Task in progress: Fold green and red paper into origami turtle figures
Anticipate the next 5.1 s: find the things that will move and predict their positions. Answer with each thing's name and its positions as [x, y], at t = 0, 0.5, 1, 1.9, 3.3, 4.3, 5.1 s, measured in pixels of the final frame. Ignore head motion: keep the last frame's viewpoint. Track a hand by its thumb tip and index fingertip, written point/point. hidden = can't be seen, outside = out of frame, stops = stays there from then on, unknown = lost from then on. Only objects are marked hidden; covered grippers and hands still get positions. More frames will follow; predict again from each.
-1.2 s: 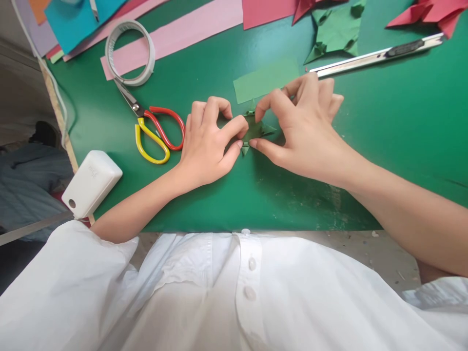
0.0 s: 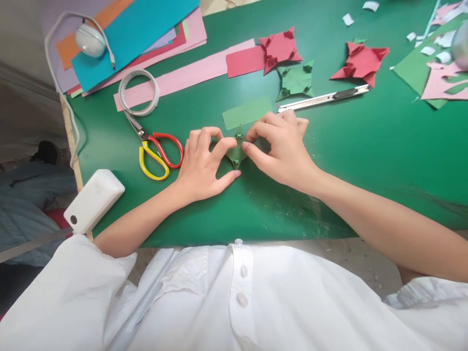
green origami turtle: [238, 152] [307, 68] [299, 67] stops
white tape roll: [139, 93] [139, 93] [139, 93] [139, 93] outside [77, 101] [108, 106]
red and yellow scissors: [148, 143] [148, 143] [148, 143] [148, 143] [148, 143] [224, 131] [230, 136]
silver utility knife: [324, 98] [324, 98] [324, 98] [314, 101] [319, 94] stops
left hand: [234, 169]/[232, 146] [228, 165]/[231, 150] [215, 157]/[208, 139] [178, 148]/[174, 146] [33, 85]/[13, 93] [133, 111]/[109, 91] [190, 140]/[153, 117]
right hand: [246, 141]/[246, 147] [325, 59]/[314, 67] [346, 66]/[329, 70] [323, 110]/[326, 110] [197, 174]/[195, 163] [242, 151]/[239, 140] [225, 146]/[236, 123]

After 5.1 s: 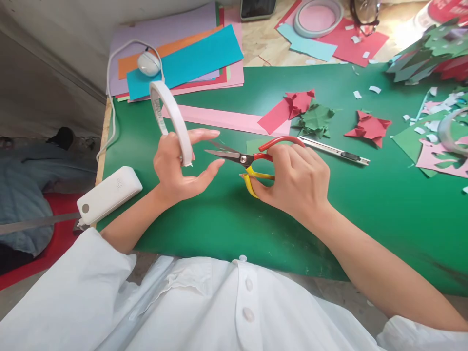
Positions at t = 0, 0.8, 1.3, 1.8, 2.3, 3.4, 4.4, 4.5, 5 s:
white tape roll: [171, 122] [187, 133] [191, 136] [190, 138] [178, 125] [200, 136] [179, 121] [184, 125] [187, 128]
red and yellow scissors: [252, 162] [251, 161] [250, 162] [252, 162] [271, 145] [255, 159] [262, 149] [265, 148] [269, 145]
left hand: [224, 160]/[205, 138] [215, 161]/[205, 145] [217, 155]/[215, 153] [214, 155]/[212, 158] [202, 130]/[196, 134] [219, 147]/[209, 150] [194, 125]/[193, 130] [194, 128]/[196, 131] [209, 135]/[197, 141]
right hand: [247, 170]/[259, 152] [248, 170]/[259, 154] [249, 169]/[258, 153] [249, 172]/[260, 152] [264, 158]/[281, 140] [254, 165]/[265, 153] [261, 155]/[272, 141] [263, 153]/[275, 140] [257, 158]/[276, 138]

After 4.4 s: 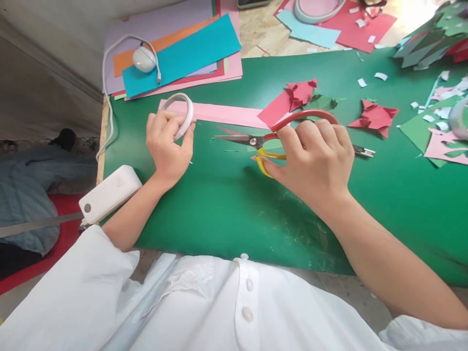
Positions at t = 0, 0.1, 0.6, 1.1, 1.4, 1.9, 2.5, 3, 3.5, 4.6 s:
white tape roll: [176, 117] [181, 121] [184, 124] [208, 122] [214, 133] [222, 140] [228, 140] [228, 141] [223, 139] [197, 135]
red and yellow scissors: [262, 143] [265, 142] [268, 139] [273, 152] [271, 153] [270, 152] [266, 155] [261, 159] hidden [258, 157]
left hand: [192, 121]/[191, 127] [192, 124]/[194, 127] [207, 131]/[195, 137] [209, 153]/[227, 116] [226, 157]/[220, 130] [230, 165]/[233, 144] [227, 164]/[242, 162] [227, 163]/[235, 170] [222, 163]/[227, 174] [225, 156]/[233, 156]
right hand: [261, 150]/[273, 135] [263, 148]/[276, 133] [257, 153]/[277, 132] [251, 167]/[278, 154] [243, 176]/[282, 139] [247, 172]/[282, 133] [250, 167]/[278, 140] [256, 161]/[280, 151] unknown

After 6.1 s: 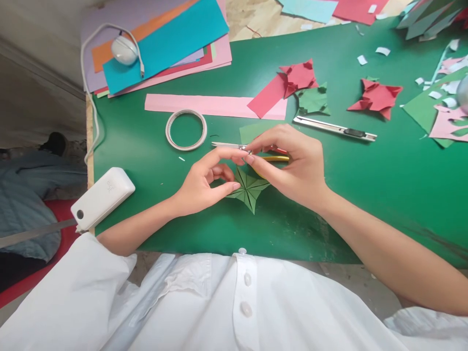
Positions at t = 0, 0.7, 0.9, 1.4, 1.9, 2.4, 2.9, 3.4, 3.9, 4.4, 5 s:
green origami turtle: [247, 188] [235, 165] [238, 169] [249, 174] [243, 162] [242, 160] [242, 160] [240, 159] [235, 159] [236, 163] [238, 165]
left hand: [240, 184]/[250, 157] [233, 166]/[228, 138] [237, 167]/[222, 154] [244, 182]/[243, 170] [237, 176]/[238, 158] [240, 177]/[242, 160] [237, 177]/[240, 163] [234, 172]/[236, 166] [229, 164]/[221, 151] [235, 163]/[222, 153] [238, 171]/[226, 152]
right hand: [245, 154]/[246, 156] [265, 141]/[273, 137] [246, 160]/[255, 134] [248, 156]/[259, 136] [253, 149]/[256, 152] [240, 163]/[243, 168] [240, 161]/[243, 169] [241, 160]/[243, 168] [255, 146]/[261, 149] [241, 162]/[249, 148] [245, 165]/[249, 149]

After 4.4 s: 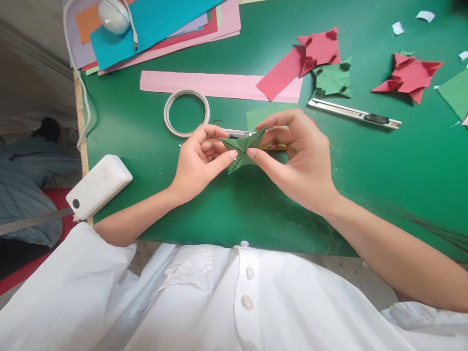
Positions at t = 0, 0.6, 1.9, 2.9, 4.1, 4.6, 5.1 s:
green origami turtle: [244, 150] [245, 153] [232, 168] stops
white tape roll: [186, 113] [186, 113] [198, 79] [222, 111] [228, 114] [226, 111] [211, 102]
red and yellow scissors: [252, 135] [252, 135] [259, 139] [283, 127] [274, 137] [269, 140] [272, 127]
left hand: [242, 151]/[227, 140] [244, 160]/[231, 139] [211, 117]/[198, 101] [227, 145]/[232, 122] [226, 150]/[233, 155] [226, 147]/[226, 155] [214, 140]/[218, 154]
right hand: [248, 151]/[258, 134] [252, 153]/[257, 136] [287, 148]/[274, 128] [257, 148]/[299, 106] [297, 121]/[292, 111] [302, 133]/[304, 134] unknown

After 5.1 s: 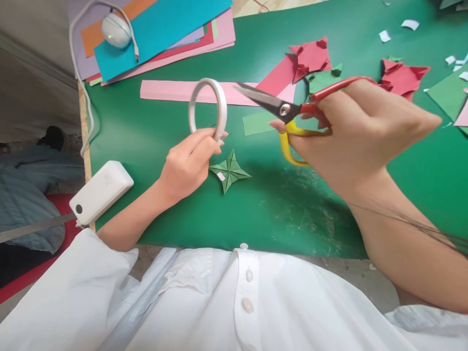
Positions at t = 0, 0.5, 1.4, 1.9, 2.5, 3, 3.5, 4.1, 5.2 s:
green origami turtle: [230, 172] [230, 172] [245, 185] [247, 186] [241, 150] [249, 150] [247, 150] [246, 152] [238, 147]
white tape roll: [208, 110] [198, 119] stops
red and yellow scissors: [268, 131] [270, 120] [264, 120] stops
left hand: [211, 146]/[216, 158] [212, 148]/[224, 142] [244, 186]/[245, 156] [251, 187]/[256, 151] [233, 151]/[242, 144] [248, 169]/[244, 149] [243, 171]/[245, 151] [238, 164]/[244, 152] [233, 154]/[229, 127]

